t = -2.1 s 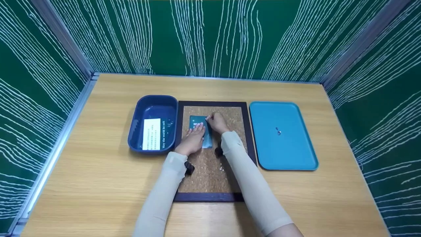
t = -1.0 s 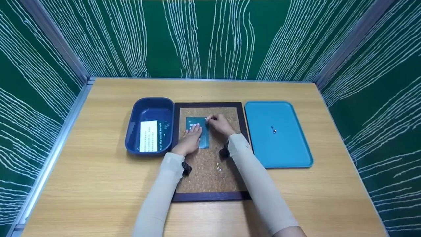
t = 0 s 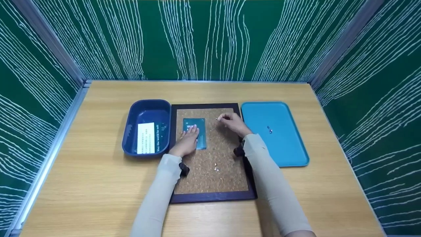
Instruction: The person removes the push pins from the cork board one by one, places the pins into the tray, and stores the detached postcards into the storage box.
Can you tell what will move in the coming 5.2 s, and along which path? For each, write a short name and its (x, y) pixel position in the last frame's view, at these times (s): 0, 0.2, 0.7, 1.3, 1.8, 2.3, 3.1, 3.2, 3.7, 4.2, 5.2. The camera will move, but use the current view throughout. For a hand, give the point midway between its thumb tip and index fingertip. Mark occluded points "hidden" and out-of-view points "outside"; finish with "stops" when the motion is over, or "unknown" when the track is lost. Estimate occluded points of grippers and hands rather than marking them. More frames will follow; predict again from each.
small push pin: (218, 119) (221, 119) (231, 119) (242, 119) (254, 120) (263, 122) (271, 124) (271, 124) (271, 124) (270, 126) (269, 127)
right hand: (227, 118) (230, 118) (241, 117) (251, 117) (263, 119) (273, 121) (281, 123) stops

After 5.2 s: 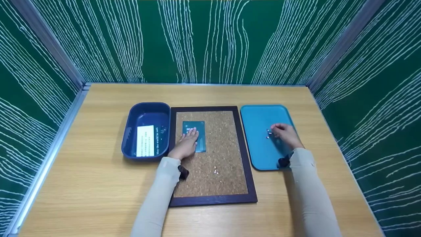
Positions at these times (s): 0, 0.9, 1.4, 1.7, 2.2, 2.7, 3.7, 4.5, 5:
right hand: (280, 125) (270, 119) (261, 116) (253, 116) (241, 119) (229, 123) (217, 125) stops

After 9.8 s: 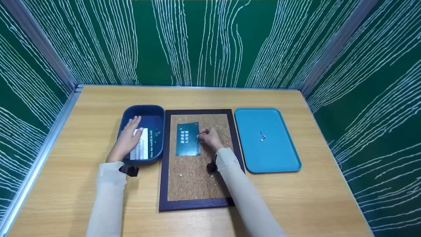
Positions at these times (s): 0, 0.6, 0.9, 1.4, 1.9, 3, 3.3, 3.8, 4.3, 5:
teal postcard with white Chinese text: (188, 139) (188, 139) (188, 140) (188, 139) (188, 139) (188, 134) (188, 131) (182, 127) (173, 125) (159, 126)
left hand: (150, 120) (130, 124) (126, 127) (126, 131) stops
right hand: (208, 134) (207, 134) (207, 134) (207, 134) (207, 134) (209, 128) (207, 126) (203, 122) (194, 120) (180, 121)

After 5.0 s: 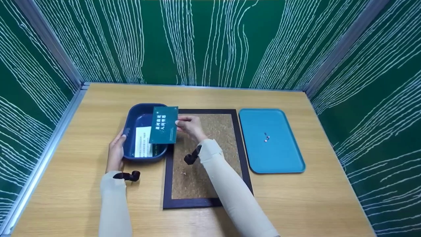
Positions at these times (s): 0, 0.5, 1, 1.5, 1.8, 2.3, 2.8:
teal postcard with white Chinese text: (164, 125) (155, 128) (148, 130) (147, 134) (147, 136) (147, 137) (143, 142)
right hand: (185, 120) (176, 122) (169, 124) (164, 127) stops

